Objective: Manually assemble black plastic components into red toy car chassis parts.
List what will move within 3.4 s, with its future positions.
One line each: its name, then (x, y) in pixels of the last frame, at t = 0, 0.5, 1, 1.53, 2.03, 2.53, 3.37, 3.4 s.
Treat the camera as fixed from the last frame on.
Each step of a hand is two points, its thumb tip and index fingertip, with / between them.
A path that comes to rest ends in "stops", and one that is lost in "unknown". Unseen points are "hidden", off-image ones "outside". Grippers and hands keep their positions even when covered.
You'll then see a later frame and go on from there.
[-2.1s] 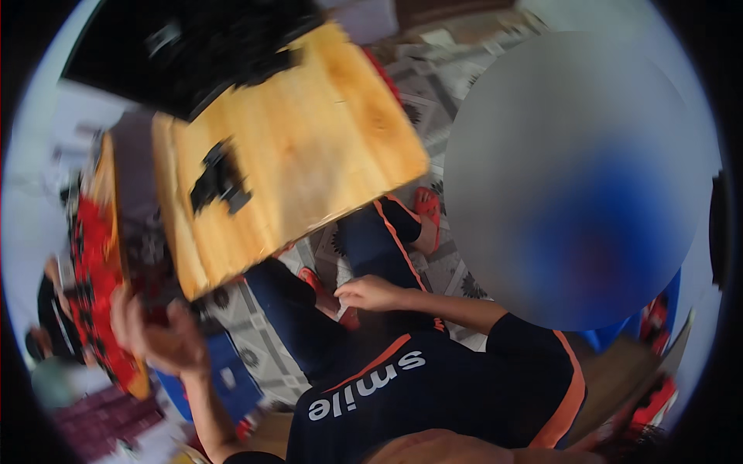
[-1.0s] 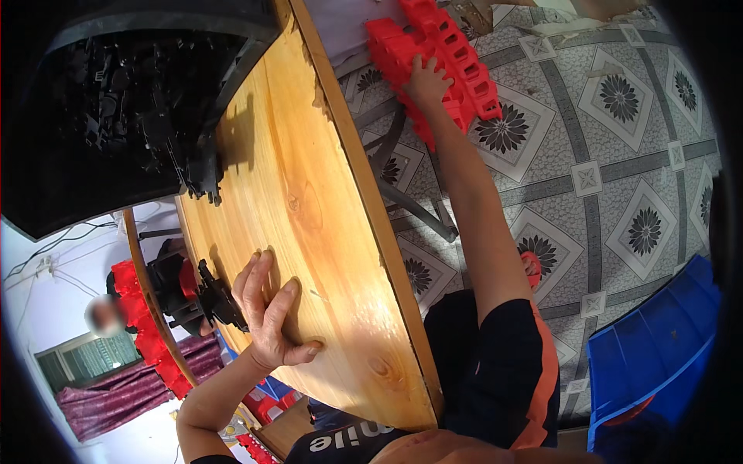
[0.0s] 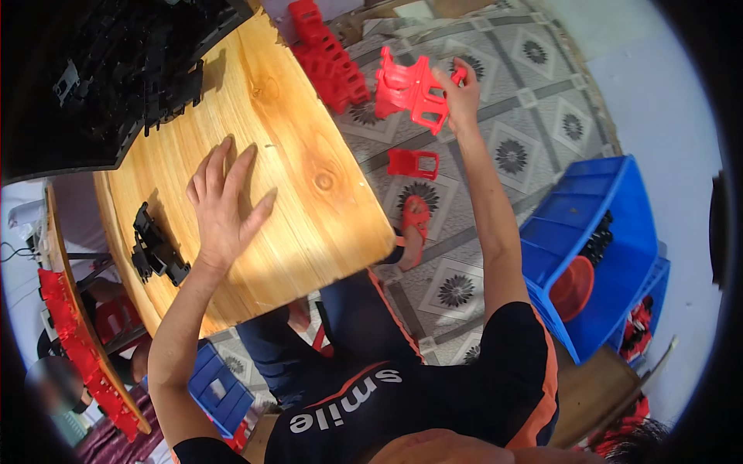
red toy car chassis: (412, 164) (412, 164) (412, 164) (443, 183) (284, 355) (203, 360) (191, 386) (191, 386)
red toy car chassis: (404, 88) (273, 149) (165, 169) (171, 189) (158, 199) stops
red toy car chassis: (427, 97) (344, 149) (214, 140) (223, 148) (211, 171) stops
black plastic base plate: (149, 247) (149, 247) (149, 247) (149, 247) (149, 247) (142, 254) (181, 371) (181, 371)
left hand: (268, 195)/(248, 149) (313, 220)/(302, 201) (152, 214)/(113, 215) (259, 208)/(244, 192) (239, 367)/(229, 267) (194, 373)/(182, 337) (192, 386)/(173, 342) (192, 386)/(173, 343)
right hand: (433, 70)/(452, 60) (388, 49)/(349, 76) (472, 90)/(458, 84) (469, 198)/(475, 191) (342, 293)/(301, 291) (141, 251)/(138, 242) (208, 388)/(193, 385) (210, 390)/(193, 385)

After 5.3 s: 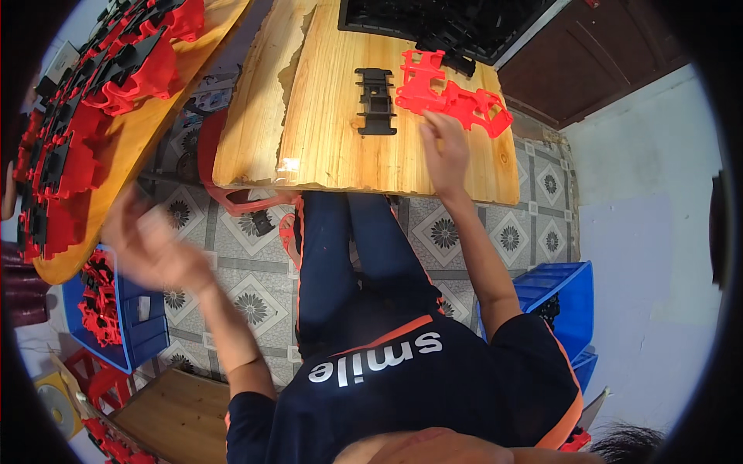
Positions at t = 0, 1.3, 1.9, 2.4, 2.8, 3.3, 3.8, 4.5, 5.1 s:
red toy car chassis: (421, 81) (271, 218) (291, 204) (294, 198) (297, 208) (323, 214) (274, 196) (141, 271) (35, 282)
black plastic base plate: (375, 101) (355, 88) (369, 109) (323, 184) (317, 191) (330, 218) (266, 207) (182, 306) (25, 271)
left hand: (148, 213)/(122, 200) (256, 230)/(233, 207) (274, 219)/(240, 191) (309, 217)/(247, 185) (318, 226)/(246, 187) (287, 195)/(275, 174) (212, 198)/(232, 177) (212, 299)/(124, 334) (18, 260)/(27, 261)
right hand: (416, 127)/(421, 111) (360, 105)/(368, 89) (368, 93)/(359, 86) (340, 208)/(358, 190) (335, 216)/(350, 201) (302, 178)/(298, 162) (293, 188)/(275, 147) (271, 276)/(233, 203) (336, 216)/(324, 198)

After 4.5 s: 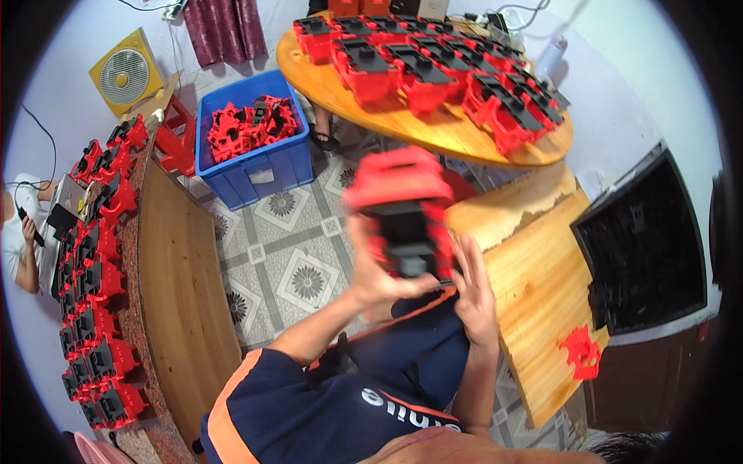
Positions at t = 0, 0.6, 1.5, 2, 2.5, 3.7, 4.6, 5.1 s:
red toy car chassis: (398, 186) (287, 52) (303, 51) hidden hidden hidden hidden hidden
red toy car chassis: (582, 351) (582, 351) (582, 351) (589, 349) (574, 296) (507, 289) (516, 308) (508, 294)
black plastic base plate: (404, 235) (283, 34) (303, 37) hidden hidden hidden hidden hidden
black plastic base plate: (598, 307) (598, 307) (598, 307) (598, 307) (605, 303) (549, 308) (519, 319) (500, 314)
left hand: (428, 260)/(351, 181) (295, 23)/(290, 35) (295, 31)/(273, 43) (267, 64)/(239, 66) (551, 298)/(577, 257) (502, 252)/(511, 268) (515, 296)/(503, 257) (508, 290)/(508, 250)
right hand: (461, 296)/(475, 243) (474, 316)/(479, 299) (467, 336)/(474, 322) (569, 362)/(592, 365) (597, 315)/(608, 312) (519, 334)/(533, 319) (539, 295)/(540, 281) (528, 288)/(529, 265)

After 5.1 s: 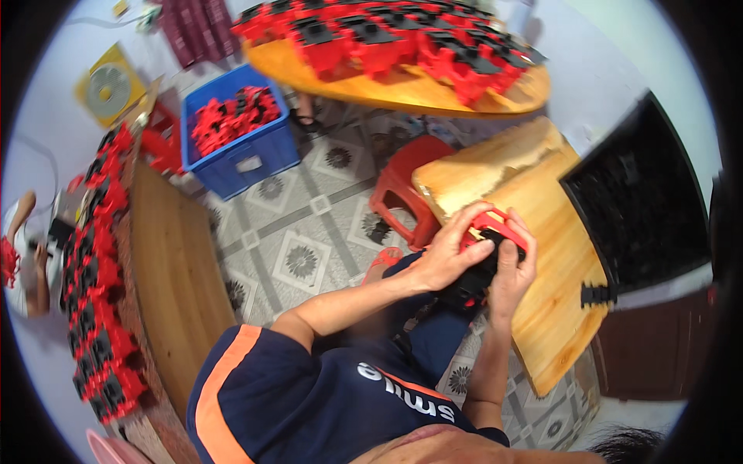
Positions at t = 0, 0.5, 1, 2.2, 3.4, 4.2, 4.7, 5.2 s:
red toy car chassis: (488, 249) (379, 167) (283, 112) hidden hidden hidden hidden hidden
black plastic base plate: (478, 269) (392, 178) (319, 128) hidden hidden hidden hidden hidden
small stack of red chassis: hidden hidden hidden hidden (585, 344) (552, 285) (575, 377) (571, 296)
left hand: (491, 248)/(489, 206) (400, 150)/(375, 118) (348, 162)/(264, 85) (99, 410)/(112, 444) (574, 289)/(598, 274) (557, 330)/(567, 312) (560, 325)/(583, 313) (551, 322)/(578, 307)
right hand: (511, 243)/(513, 222) (460, 204)/(458, 151) (360, 175)/(376, 130) (431, 235)/(426, 225) (497, 380)/(498, 379) (535, 301)/(556, 286) (564, 378)/(571, 382) (583, 332)/(596, 320)

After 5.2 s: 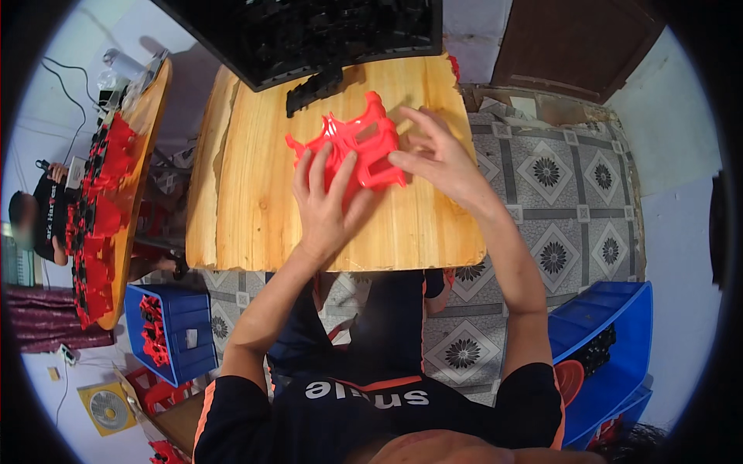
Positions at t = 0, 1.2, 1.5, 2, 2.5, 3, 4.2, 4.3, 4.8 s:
small stack of red chassis: (348, 148) (318, 136) stops
long stack of red chassis: hidden (437, 123) (434, 138) (473, 208) (577, 169) (218, 221) (226, 182) stops
left hand: (368, 196)/(351, 154) (431, 192)/(425, 147) (431, 193)/(427, 148) (439, 179)/(445, 140) (472, 261)/(441, 127) (211, 263)/(201, 253) (263, 270)/(268, 249) (269, 271)/(274, 252) (279, 271)/(268, 245)
right hand: (399, 155)/(408, 113) (437, 139)/(447, 113) (434, 158)/(444, 134) (467, 223)/(486, 204) (556, 219)/(617, 204) (248, 249)/(247, 209) (366, 274)/(353, 233) (371, 279)/(361, 238) (349, 262)/(357, 243)

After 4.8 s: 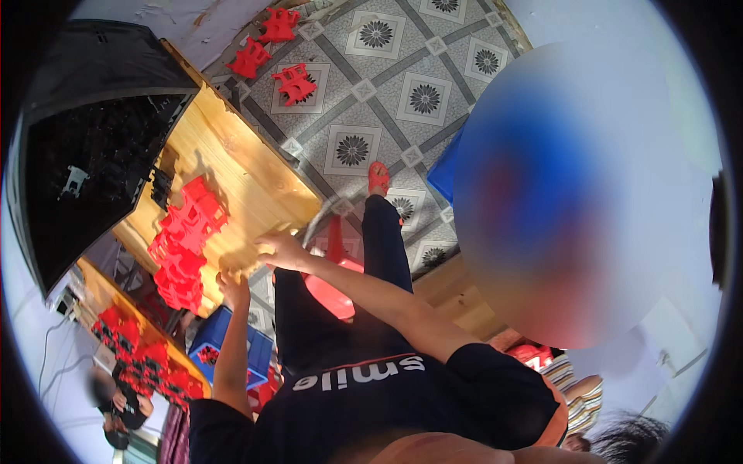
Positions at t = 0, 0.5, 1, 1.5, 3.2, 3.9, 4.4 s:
red toy car chassis: (295, 84) (295, 84) (295, 84) (290, 93) (170, 284) (178, 238) (175, 314)
red toy car chassis: (248, 58) (248, 58) (248, 58) (248, 58) (161, 229) (164, 175) (169, 228)
red toy car chassis: (279, 24) (279, 24) (279, 24) (277, 43) (140, 186) (115, 186) (148, 190)
left hand: (242, 275)/(225, 268) (321, 202)/(294, 189) (333, 88)/(296, 76) (321, 93)/(283, 102) (182, 295)/(169, 270) (163, 237)/(179, 226) (179, 303)/(197, 308)
right hand: (263, 256)/(259, 242) (415, 100)/(413, 96) (338, 44)/(329, 37) (293, 32)/(265, 31) (128, 154)/(138, 181) (117, 177)/(117, 177) (191, 294)/(159, 300)

